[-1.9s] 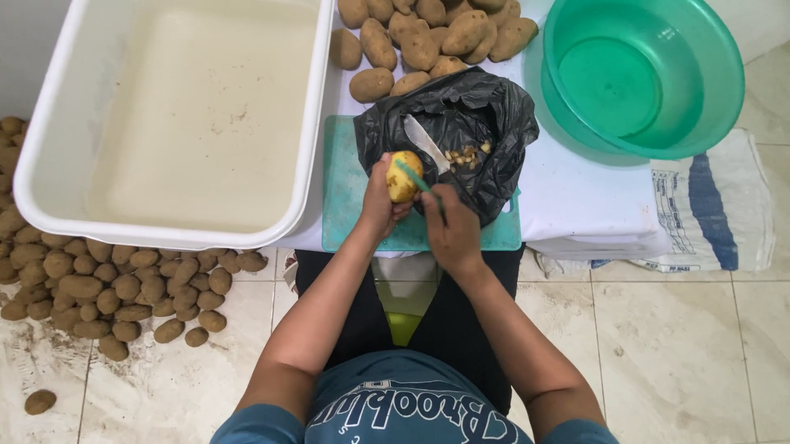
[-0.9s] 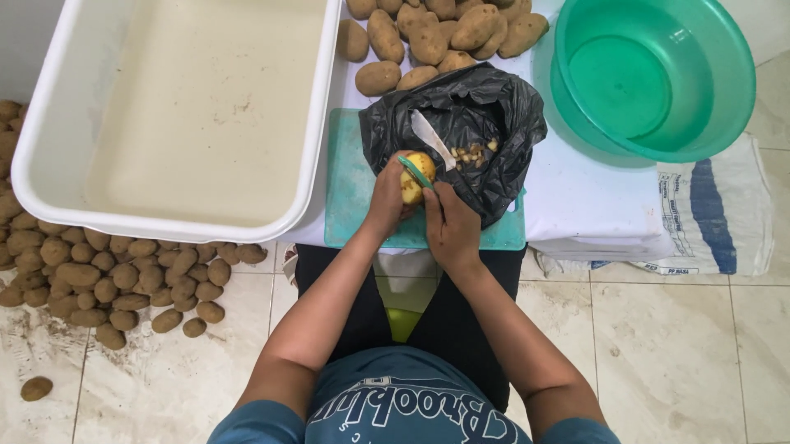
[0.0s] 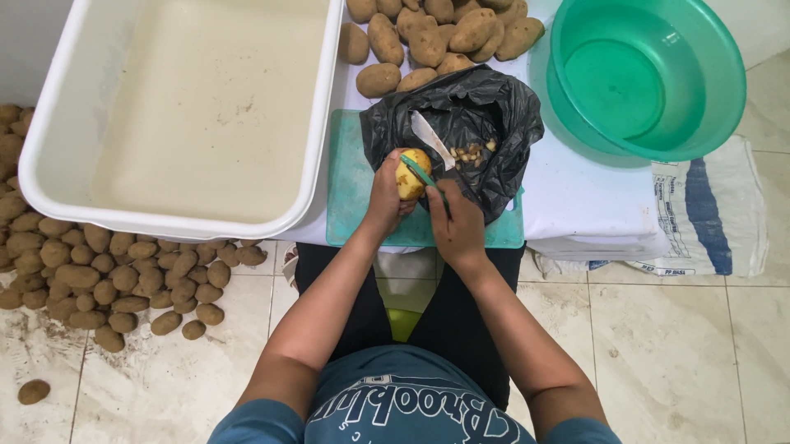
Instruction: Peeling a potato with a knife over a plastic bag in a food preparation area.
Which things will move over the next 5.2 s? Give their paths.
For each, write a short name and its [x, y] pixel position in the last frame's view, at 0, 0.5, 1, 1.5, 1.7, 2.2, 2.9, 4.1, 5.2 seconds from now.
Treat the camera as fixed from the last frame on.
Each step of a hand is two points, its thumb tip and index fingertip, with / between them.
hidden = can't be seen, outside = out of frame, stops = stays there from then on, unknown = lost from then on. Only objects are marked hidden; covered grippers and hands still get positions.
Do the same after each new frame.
partly peeled yellow potato: [412, 174] [421, 185] [416, 176] [417, 183] [414, 177] [416, 169] [432, 178] [421, 184] [420, 197]
green vegetable peeler: [423, 176] [442, 160] [424, 179] [452, 157] [433, 178] [453, 156] [471, 158] [428, 190] [436, 209]
left hand: [397, 150]/[418, 155] [411, 161]/[427, 159] [399, 154]/[420, 154] [405, 163]/[426, 159] [396, 155]/[420, 154] [402, 155]/[413, 146] [411, 184]/[401, 172] [399, 171]/[418, 164] [408, 167]/[426, 184]
right hand: [430, 189]/[431, 192] [447, 173]/[444, 179] [431, 190]/[433, 196] [459, 173]/[453, 181] [442, 189]/[438, 198] [454, 173]/[450, 183] [447, 180]/[461, 175] [441, 204]/[441, 206] [450, 218]/[453, 218]

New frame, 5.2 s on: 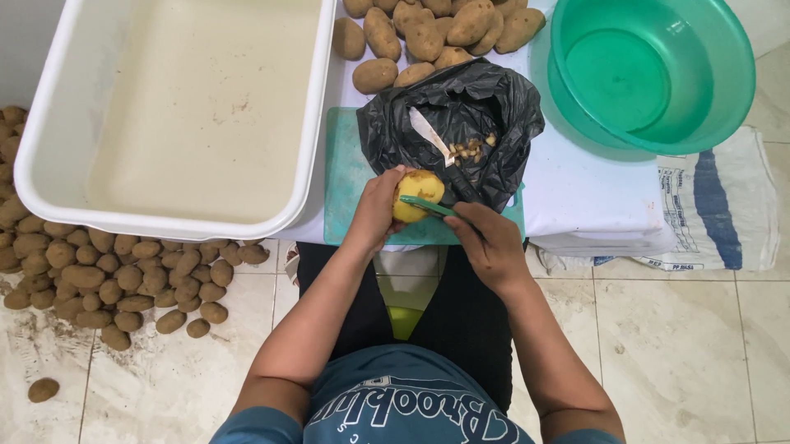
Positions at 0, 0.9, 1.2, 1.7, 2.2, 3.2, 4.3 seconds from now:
green vegetable peeler: [433, 207] [440, 206] [443, 195] [439, 190] [457, 186] [434, 193] [443, 169]
left hand: [404, 165]/[423, 182] [413, 169]/[424, 192] [405, 161]/[426, 169] [393, 164]/[415, 164] [383, 159]/[407, 158] [399, 162]/[425, 198] [401, 154]/[426, 187]
right hand: [447, 216]/[451, 216] [454, 210]/[459, 223] [454, 202]/[459, 220] [448, 197]/[451, 215] [472, 198]/[464, 205] [444, 204]/[447, 213] [452, 190]/[448, 196]

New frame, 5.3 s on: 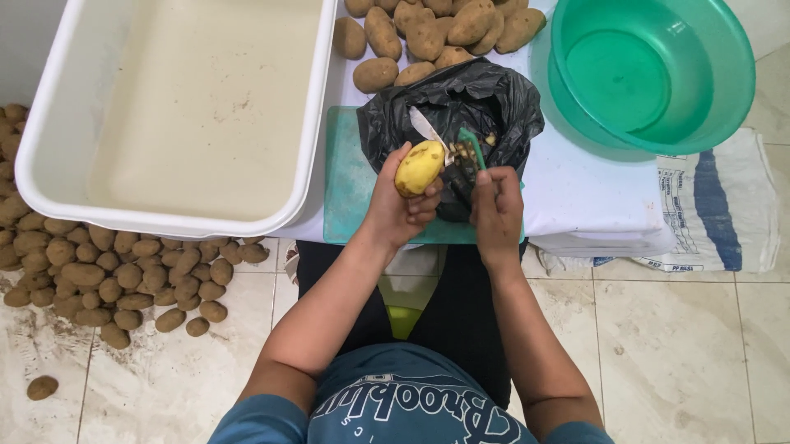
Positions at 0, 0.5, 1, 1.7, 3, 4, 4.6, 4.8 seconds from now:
partly peeled yellow potato: [420, 168] [416, 172] [404, 156] [321, 126] [335, 43] [426, 154] [416, 166] [421, 173]
green vegetable peeler: [475, 154] [478, 151] [467, 150] [360, 94] [519, 82] [468, 152] [462, 164] [453, 179]
left hand: [408, 140]/[440, 171] [403, 145]/[440, 173] [402, 153]/[395, 140] [332, 145]/[323, 116] [340, 70]/[336, 30] [419, 142]/[425, 134] [412, 173]/[413, 139] [430, 198]/[415, 142]
right hand: [487, 173]/[475, 183] [489, 163]/[480, 177] [474, 168]/[461, 164] [376, 102]/[371, 90] [517, 119]/[532, 115] [484, 162]/[473, 164] [473, 185]/[475, 160] [467, 193]/[472, 158]

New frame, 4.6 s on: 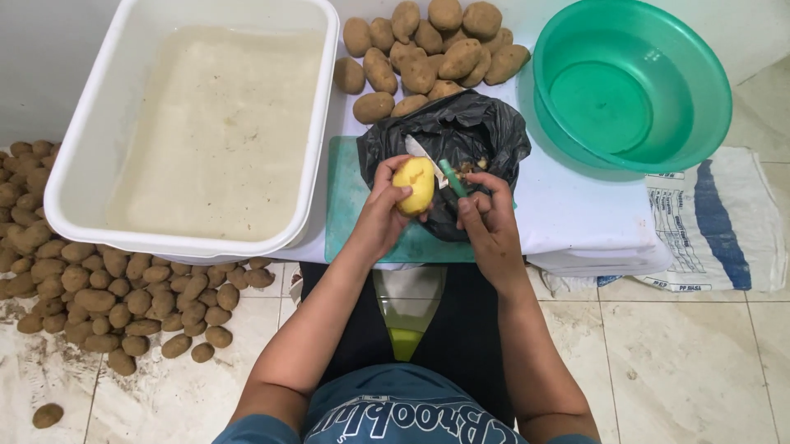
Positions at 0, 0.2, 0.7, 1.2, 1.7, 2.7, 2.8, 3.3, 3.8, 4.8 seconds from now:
partly peeled yellow potato: [413, 185] [419, 192] [423, 210] [425, 210] [424, 212] [421, 212] [420, 212] [417, 211] [417, 209] [403, 199]
green vegetable peeler: [456, 181] [447, 195] [435, 235] [436, 235] [436, 234] [431, 229] [430, 230] [428, 228] [425, 226] [416, 225]
left hand: [410, 191]/[410, 161] [427, 215]/[412, 163] [417, 242]/[419, 188] [418, 240]/[423, 190] [418, 242]/[421, 192] [418, 239]/[419, 195] [417, 239]/[416, 194] [418, 234]/[411, 194] [423, 232]/[407, 194] [420, 222]/[393, 170]
right hand: [466, 201]/[468, 177] [461, 209]/[465, 176] [440, 241]/[443, 190] [436, 235]/[436, 198] [436, 232]/[439, 201] [432, 233]/[437, 194] [430, 234]/[436, 195] [427, 233]/[434, 192] [424, 232]/[430, 197] [414, 229]/[433, 177]

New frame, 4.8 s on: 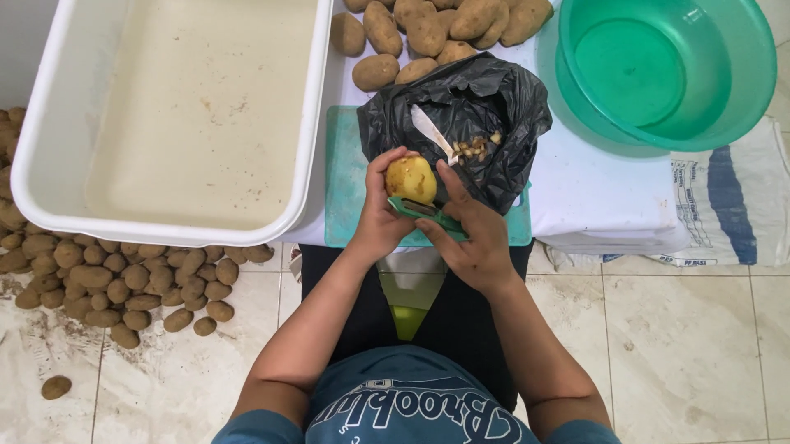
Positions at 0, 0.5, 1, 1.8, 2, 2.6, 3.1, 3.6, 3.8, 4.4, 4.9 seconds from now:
partly peeled yellow potato: [411, 183] [416, 189] [424, 183] [411, 173] [412, 173] [410, 194] [437, 199] [402, 173] [409, 183] [412, 195] [416, 197]
green vegetable peeler: [426, 213] [461, 208] [466, 203] [498, 127] [488, 125] [454, 149] [473, 106] [442, 159] [419, 194] [430, 209] [432, 211]
left hand: [430, 208]/[399, 150] [437, 218]/[407, 162] [437, 207]/[417, 152] [429, 200]/[404, 146] [426, 200]/[406, 146] [430, 199]/[412, 160] [451, 212]/[455, 182] [385, 144]/[409, 144] [383, 151]/[418, 152] [379, 158]/[422, 165] [386, 159]/[426, 168]
right hand: [423, 217]/[446, 160] [437, 212]/[473, 162] [440, 194]/[472, 159] [469, 148]/[507, 115] [478, 150]/[494, 129] [445, 163]/[470, 117] [457, 147]/[494, 85] [456, 171]/[456, 141] [427, 200]/[435, 150] [438, 215]/[451, 163] [429, 218]/[437, 166]

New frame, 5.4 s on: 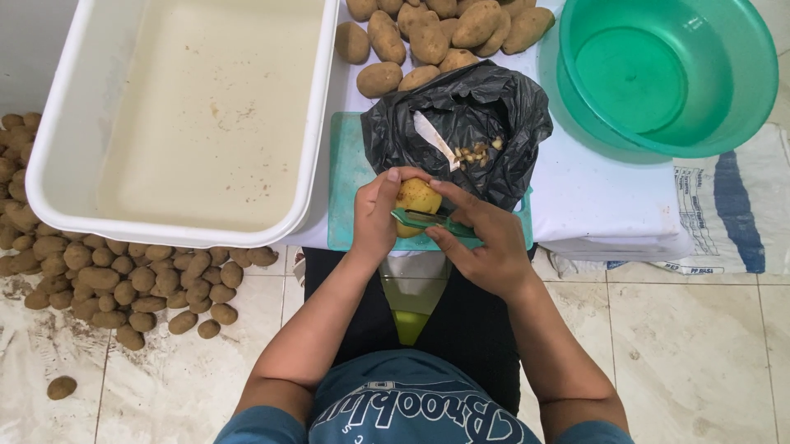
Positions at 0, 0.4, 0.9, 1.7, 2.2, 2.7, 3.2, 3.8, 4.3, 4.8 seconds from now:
partly peeled yellow potato: [416, 205] [418, 210] [414, 215] [416, 207] [419, 197] [416, 190] [414, 192] [406, 206] [416, 214] [424, 190]
green vegetable peeler: [431, 222] [433, 219] [438, 232] [461, 192] [446, 185] [453, 174] [444, 180] [434, 202] [439, 203] [458, 156]
left hand: [393, 169]/[428, 178] [387, 171]/[430, 182] [402, 168]/[436, 190] [400, 162]/[435, 177] [408, 158]/[427, 172] [412, 153]/[429, 171] [413, 155]/[435, 197] [413, 170]/[432, 181] [419, 181]/[437, 186] [414, 159]/[427, 169]
right hand: [433, 225]/[434, 181] [432, 224]/[433, 185] [445, 232]/[438, 195] [473, 201]/[472, 186] [459, 198]/[465, 198] [472, 187]/[470, 192] [456, 189]/[463, 193] [439, 209]/[425, 173] [451, 214]/[438, 190] [469, 168]/[441, 169]

